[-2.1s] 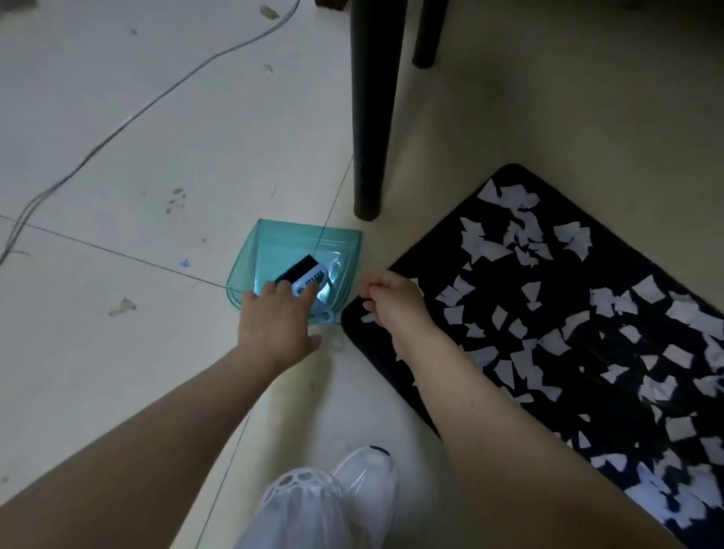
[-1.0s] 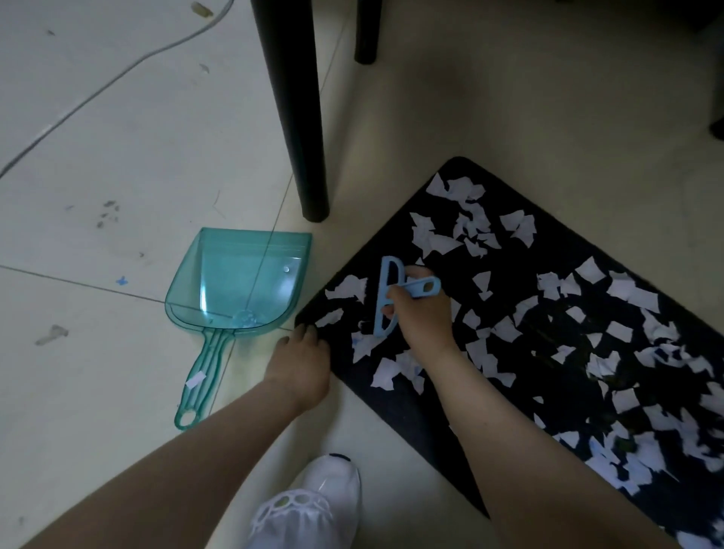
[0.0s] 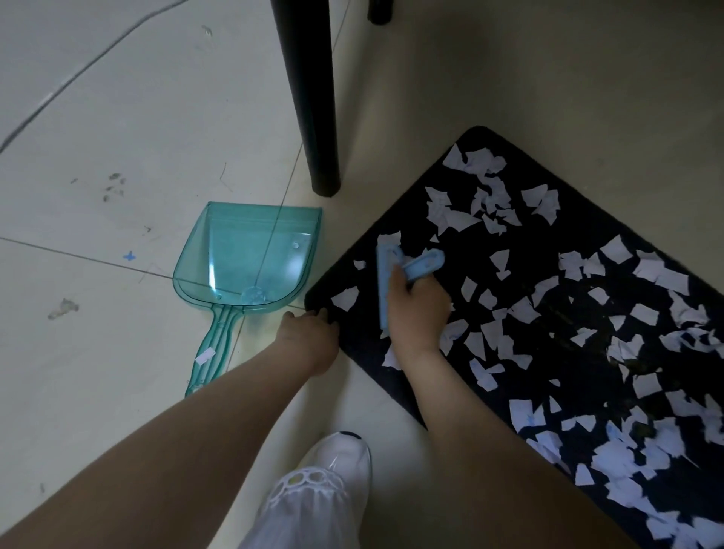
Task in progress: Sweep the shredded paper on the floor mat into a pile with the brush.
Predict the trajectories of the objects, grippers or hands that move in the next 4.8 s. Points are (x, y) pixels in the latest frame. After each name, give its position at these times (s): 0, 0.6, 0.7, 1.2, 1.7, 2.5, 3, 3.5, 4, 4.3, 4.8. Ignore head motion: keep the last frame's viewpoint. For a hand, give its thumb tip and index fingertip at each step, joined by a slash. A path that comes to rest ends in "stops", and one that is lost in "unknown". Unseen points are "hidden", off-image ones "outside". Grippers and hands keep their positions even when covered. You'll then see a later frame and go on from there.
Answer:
small blue hand brush: (396, 277) (385, 275) (348, 285) (370, 271) (428, 275) (376, 283) (363, 282) (356, 278) (446, 272) (413, 335) (402, 341)
white shredded paper scraps: (554, 309) (556, 309) (556, 308) (556, 308) (560, 309) (561, 314) (564, 315) (565, 315) (564, 317) (561, 330) (581, 347)
left hand: (321, 338)/(332, 318) (323, 322)/(329, 318) (321, 326)/(323, 325) (325, 319)/(327, 317) (322, 326)/(323, 325) (320, 328)/(322, 329) (320, 328)/(320, 329) (329, 331)/(333, 328) (331, 333)/(337, 328) (342, 342)/(345, 342) (356, 344)/(355, 341)
right hand: (398, 264)/(391, 287) (390, 263)/(381, 281) (354, 276)/(357, 301) (381, 263)/(376, 266) (437, 264)/(433, 264) (381, 283)/(377, 296) (365, 284)/(365, 276) (363, 282)/(360, 264) (452, 272)/(446, 293) (420, 330)/(414, 323) (408, 338)/(403, 323)

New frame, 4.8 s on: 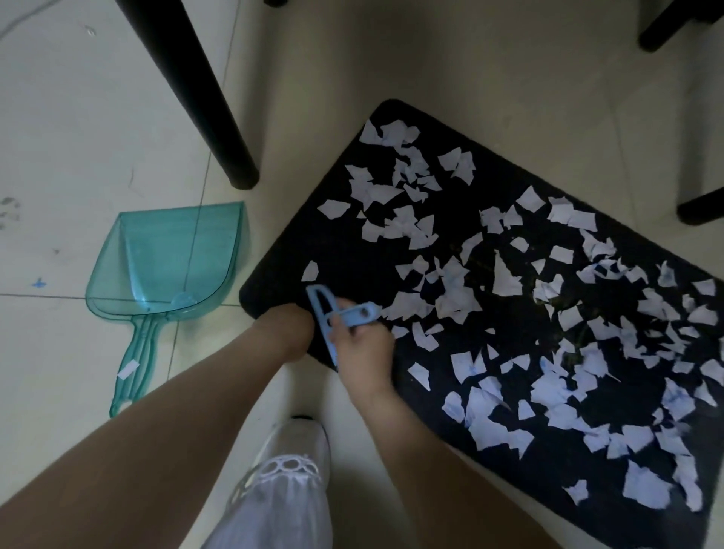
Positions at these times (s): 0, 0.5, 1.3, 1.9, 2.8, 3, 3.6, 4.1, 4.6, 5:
small blue hand brush: (334, 318) (407, 297) (349, 236) (430, 229) (350, 198) (400, 219) (361, 193) (450, 208) (423, 176) (383, 160)
white shredded paper scraps: (494, 292) (508, 296) (496, 286) (506, 266) (500, 264) (499, 267) (498, 262) (512, 266) (513, 262) (507, 255)
left hand: (297, 331)/(298, 328) (294, 330)/(296, 330) (290, 286)/(290, 287) (292, 263)/(293, 281) (310, 234)/(308, 236) (304, 243)/(310, 246) (304, 245)/(306, 239) (306, 248)/(308, 243) (352, 259)/(350, 221) (351, 252)/(350, 222)
right hand: (338, 314)/(333, 301) (410, 290)/(406, 287) (361, 223)/(352, 233) (448, 216)/(443, 213) (353, 194)/(357, 194) (409, 205)/(416, 204) (369, 186)/(363, 190) (472, 184)/(467, 195) (433, 165)/(427, 171) (397, 142)/(387, 163)

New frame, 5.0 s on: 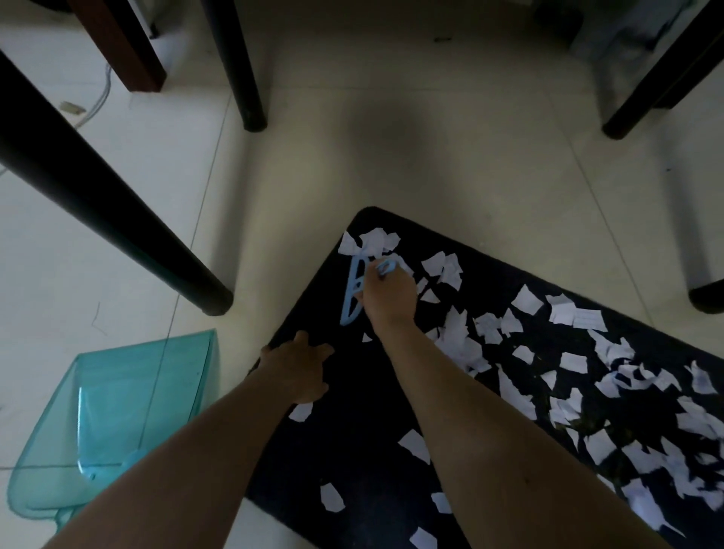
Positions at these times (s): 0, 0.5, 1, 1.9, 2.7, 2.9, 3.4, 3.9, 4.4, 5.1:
small blue hand brush: (360, 282) (430, 257) (366, 220) (380, 258) (403, 219) (381, 236) (361, 253) (355, 275) (365, 330) (327, 369)
white shredded paper scraps: (511, 387) (466, 378) (461, 379) (463, 377) (466, 374) (466, 375) (461, 376) (459, 384) (464, 408) (455, 423)
left hand: (332, 384)/(332, 343) (329, 382)/(332, 344) (329, 377)/(333, 345) (325, 373)/(332, 346) (323, 376)/(330, 345) (323, 376)/(331, 347) (322, 379)/(333, 344) (296, 373)/(292, 374) (260, 430)/(259, 454) (244, 458)/(259, 420)
right hand: (374, 263)/(365, 284) (453, 231)/(448, 249) (378, 228)/(367, 215) (386, 263)/(382, 257) (401, 214)/(416, 223) (385, 235)/(390, 235) (366, 256)/(359, 253) (361, 279)/(353, 273) (371, 332)/(364, 332) (326, 366)/(316, 368)

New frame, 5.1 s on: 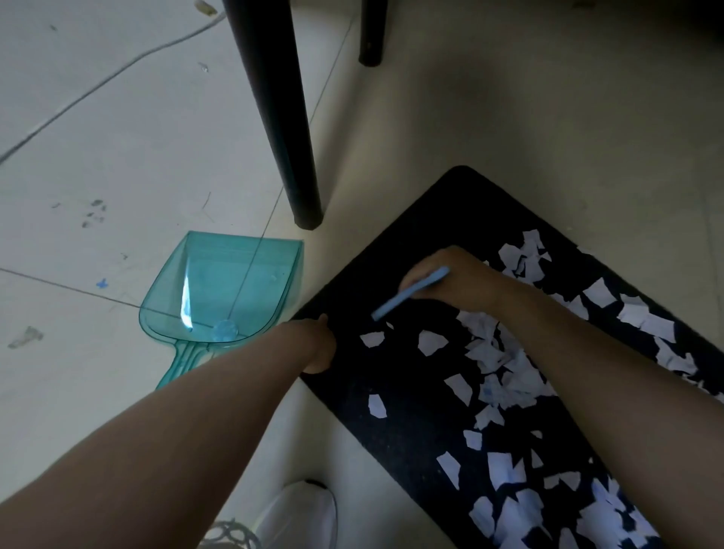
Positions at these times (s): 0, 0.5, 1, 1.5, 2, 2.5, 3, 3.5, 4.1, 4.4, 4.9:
small blue hand brush: (407, 294) (420, 341) (404, 349) (383, 349) (410, 361) (394, 351) (424, 322) (376, 383) (397, 394) (412, 395) (407, 408)
white shredded paper scraps: (518, 368) (522, 385) (508, 403) (525, 334) (528, 324) (541, 342) (568, 387) (562, 414) (565, 413) (570, 419) (577, 418)
right hand: (408, 292)/(397, 291) (425, 337)/(413, 339) (410, 345)/(404, 345) (393, 345)/(389, 342) (417, 353)/(418, 347) (420, 343)/(406, 356) (426, 321)/(428, 336) (376, 390)/(382, 383) (395, 412)/(402, 409) (404, 410)/(411, 413) (400, 423)/(407, 426)

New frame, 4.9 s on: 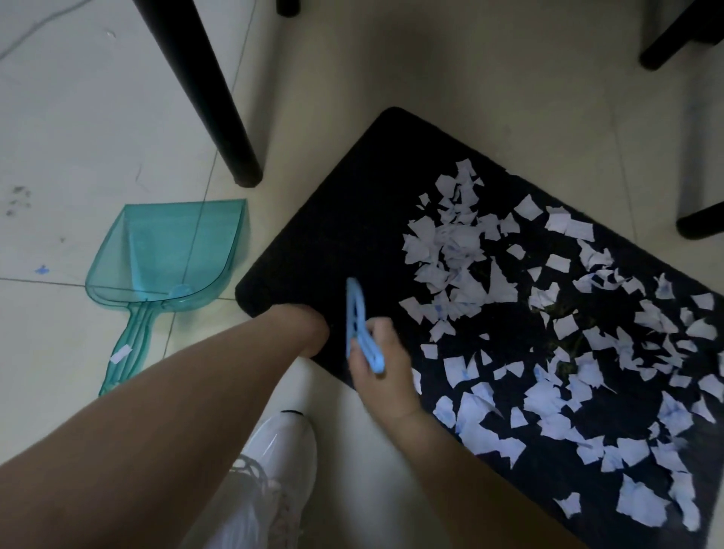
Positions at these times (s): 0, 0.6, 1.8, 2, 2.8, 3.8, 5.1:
small blue hand brush: (360, 325) (384, 303) (451, 219) (437, 230) (445, 202) (471, 115) (472, 137)
white shredded paper scraps: (502, 301) (515, 298) (545, 292) (536, 295) (524, 260) (488, 274) (487, 280)
left hand: (297, 344)/(299, 340) (355, 351)/(353, 295) (386, 323)/(381, 258) (389, 313)/(378, 263) (401, 286)/(388, 229) (397, 272)/(390, 245) (401, 276)/(389, 240)
right hand: (356, 339)/(362, 340) (381, 314)/(387, 317) (450, 218)/(452, 205) (436, 232)/(437, 221) (449, 191)/(459, 186) (482, 111)/(480, 113) (481, 137)/(477, 140)

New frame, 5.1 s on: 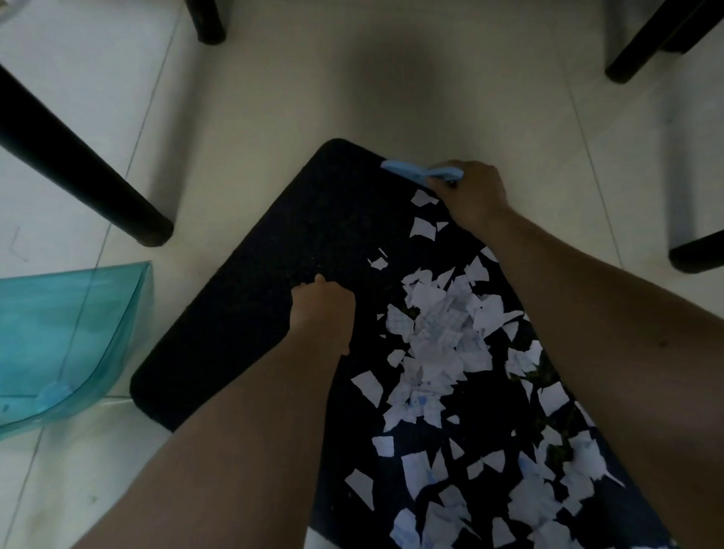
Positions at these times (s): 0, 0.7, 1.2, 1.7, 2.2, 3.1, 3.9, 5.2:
small blue hand brush: (419, 174) (426, 220) (394, 229) (397, 199) (462, 174) (468, 231) (435, 237) (452, 272)
white shredded paper scraps: (451, 348) (452, 348) (449, 349) (449, 348) (451, 349) (454, 350) (461, 360) (462, 368)
left hand: (344, 349)/(331, 300) (343, 351)/(332, 296) (343, 354)/(330, 289) (344, 353)/(330, 286) (343, 355)/(330, 286) (341, 354)/(330, 285) (341, 354)/(329, 281) (353, 338)/(337, 324)
right hand: (428, 175)/(426, 177) (433, 219)/(443, 227) (406, 231)/(407, 237) (410, 200)/(405, 197) (480, 176)/(487, 196) (479, 227)/(478, 229) (451, 237)/(439, 227) (465, 269)/(486, 291)

